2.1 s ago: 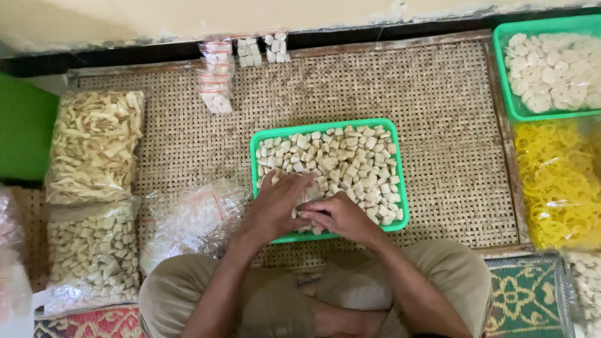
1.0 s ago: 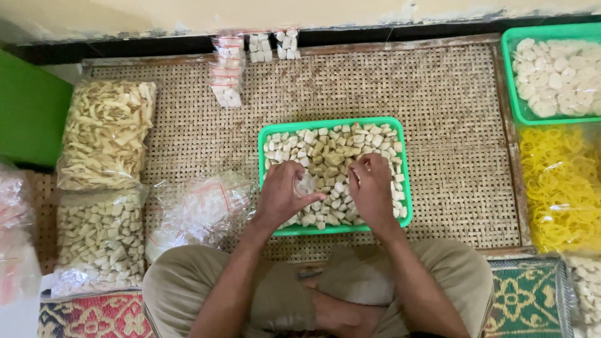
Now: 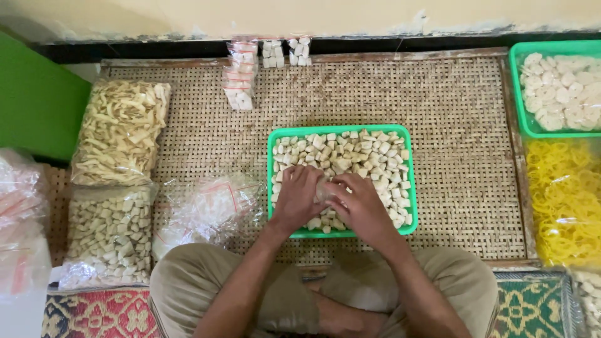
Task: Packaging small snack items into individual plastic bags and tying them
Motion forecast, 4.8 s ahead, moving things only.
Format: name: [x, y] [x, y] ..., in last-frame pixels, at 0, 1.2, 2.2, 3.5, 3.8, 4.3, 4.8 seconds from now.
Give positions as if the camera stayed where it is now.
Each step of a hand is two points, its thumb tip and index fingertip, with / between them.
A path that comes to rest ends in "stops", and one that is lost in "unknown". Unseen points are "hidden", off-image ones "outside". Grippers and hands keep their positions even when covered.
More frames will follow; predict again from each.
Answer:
small clear zip bag with red strip: [323, 191] [330, 195] [326, 190] [311, 154] [323, 167] [332, 174] [322, 181]
pale square snack piece: hidden hidden hidden [372, 176] [355, 170] [342, 178] [325, 180]
left hand: [330, 205]/[324, 176] [321, 196]/[322, 183] [312, 190]/[321, 188] [294, 162]/[300, 158] [312, 171]/[318, 168] [321, 182]/[327, 175] [319, 180]/[322, 172]
right hand: [330, 202]/[323, 189] [327, 210]/[323, 199] [335, 196]/[328, 195] [360, 176]/[364, 173] [354, 175]/[359, 166] [347, 180]/[347, 172] [329, 203]/[330, 181]

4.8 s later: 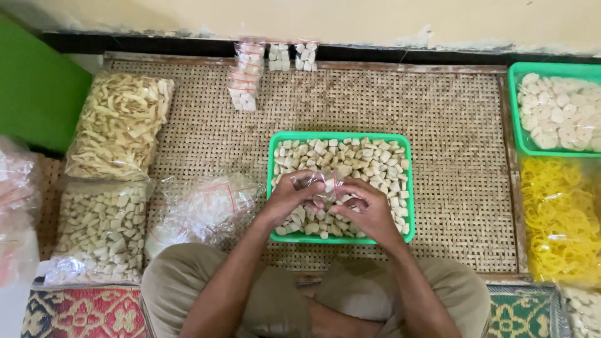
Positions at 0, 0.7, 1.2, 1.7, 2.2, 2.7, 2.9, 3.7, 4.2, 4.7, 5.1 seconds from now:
small clear zip bag with red strip: [326, 187] [323, 188] [314, 201] [317, 199] [322, 196] [304, 164] [303, 162] [296, 159] [314, 171] [319, 173] [331, 176]
pale square snack piece: hidden hidden hidden hidden hidden hidden hidden hidden [350, 172] [365, 175] [367, 174]
left hand: [323, 186]/[325, 178] [324, 190]/[327, 180] [316, 187]/[325, 188] [315, 188]/[322, 181] [312, 185]/[316, 181] [281, 154]/[293, 153] [282, 154]/[293, 153] [268, 150]/[283, 150] [294, 157]/[308, 159] [298, 161]/[311, 162] [314, 176]/[322, 160]
right hand: [332, 210]/[334, 187] [327, 197]/[325, 186] [323, 206]/[310, 202] [326, 213]/[327, 224] [332, 211]/[325, 199] [342, 195]/[338, 188] [309, 208]/[304, 202] [290, 208]/[292, 201] [351, 175]/[356, 166] [366, 177]/[372, 170] [347, 196]/[344, 186]

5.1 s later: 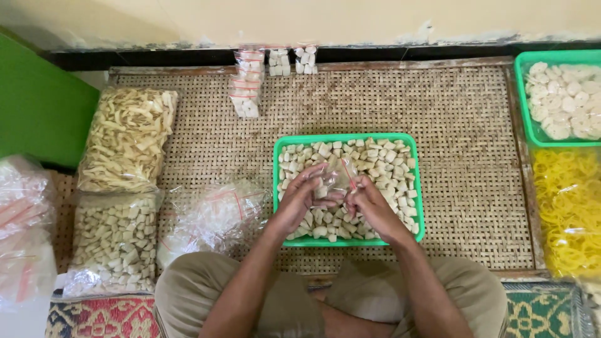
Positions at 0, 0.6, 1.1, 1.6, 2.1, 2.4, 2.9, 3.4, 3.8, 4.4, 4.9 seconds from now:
small clear zip bag with red strip: [334, 178] [337, 185] [336, 186] [341, 192] [344, 206] [340, 206] [338, 202] [337, 198] stops
left hand: [317, 179]/[324, 163] [332, 186]/[333, 167] [338, 197]/[336, 173] [346, 204]/[343, 178] [348, 224]/[352, 187] [329, 210]/[322, 169] [326, 194]/[328, 181] [328, 195]/[323, 187] [326, 192]/[325, 179] [326, 192]/[321, 175] [325, 187]/[331, 178]
right hand: [351, 198]/[348, 188] [349, 187]/[349, 188] [380, 178]/[375, 156] [355, 189]/[352, 187] [348, 212]/[342, 213] [354, 201]/[351, 214] [351, 207]/[344, 209] [352, 207]/[341, 211] [342, 208]/[327, 204] [344, 200]/[339, 195] [346, 206]/[336, 198]

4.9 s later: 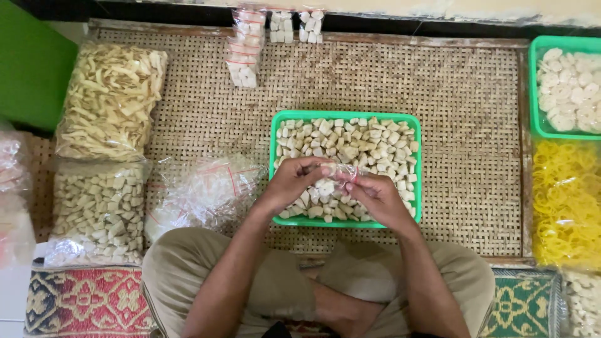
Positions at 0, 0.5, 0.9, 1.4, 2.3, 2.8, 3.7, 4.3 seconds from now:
small clear zip bag with red strip: [336, 177] [330, 185] [332, 178] [333, 188] [336, 174] [306, 144] [305, 149] [326, 168]
left hand: [328, 167]/[334, 158] [330, 175]/[334, 164] [323, 168]/[329, 165] [331, 171]/[339, 162] [330, 182]/[335, 148] [293, 141]/[295, 132] [289, 134]/[297, 133] [327, 161]/[327, 151]
right hand: [348, 188]/[337, 179] [343, 197]/[331, 187] [343, 187]/[336, 187] [337, 202]/[328, 199] [339, 193]/[330, 193] [352, 174]/[345, 165] [306, 179]/[306, 173] [353, 167]/[354, 156]

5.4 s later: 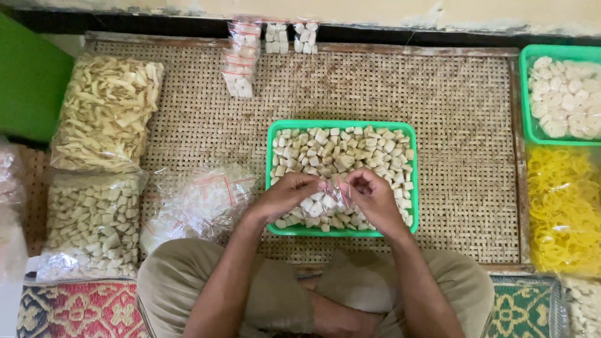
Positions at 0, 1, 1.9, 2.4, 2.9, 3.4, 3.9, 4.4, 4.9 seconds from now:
small clear zip bag with red strip: [325, 197] [326, 197] [303, 159] [300, 154] [304, 162] [319, 178] [324, 173] [323, 179] [330, 178]
pale square snack piece: hidden hidden hidden hidden [333, 169] [344, 171] [362, 166] [357, 170] [361, 171]
left hand: [324, 180]/[331, 188] [325, 177]/[332, 179] [285, 145]/[295, 147] [280, 142]/[291, 146] [286, 149]/[296, 152] [308, 163]/[316, 166] [315, 160]/[323, 152] [318, 158]/[330, 160] [338, 187]/[338, 165]
right hand: [343, 187]/[344, 184] [331, 206]/[323, 196] [297, 190]/[302, 187] [322, 188]/[323, 182] [341, 173]/[335, 169] [352, 173]/[347, 168] [369, 171]/[362, 169] stops

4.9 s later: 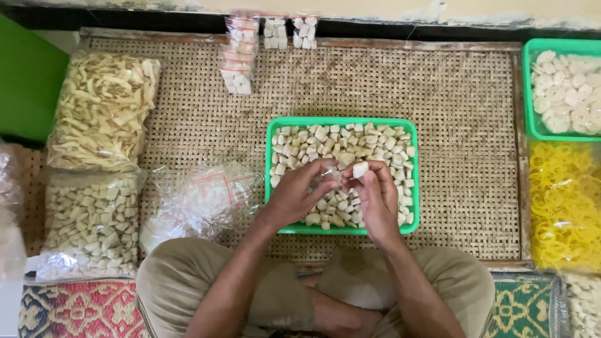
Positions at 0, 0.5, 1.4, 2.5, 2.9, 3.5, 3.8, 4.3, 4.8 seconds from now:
small clear zip bag with red strip: [330, 177] [337, 188] [335, 192] [328, 182] [326, 176] [293, 147] [297, 148] [320, 167] [322, 171]
pale square snack piece: [361, 170] [343, 187] [340, 199] [336, 195] hidden hidden hidden hidden hidden
pale square snack piece: hidden hidden hidden hidden hidden hidden hidden [350, 169] [336, 173]
left hand: [337, 186]/[337, 163] [343, 199]/[348, 171] [338, 205]/[345, 173] [331, 199]/[324, 161] [332, 190]/[329, 179] [297, 157]/[295, 146] [302, 160]/[301, 148] [328, 176]/[325, 164] [330, 184]/[325, 172]
right hand: [370, 171]/[359, 169] [352, 187]/[346, 186] [360, 204]/[348, 194] [345, 193]/[343, 194] [343, 189]/[338, 187] [321, 188]/[322, 184] [320, 197]/[317, 188] [355, 175]/[357, 165] [345, 176]/[344, 168]

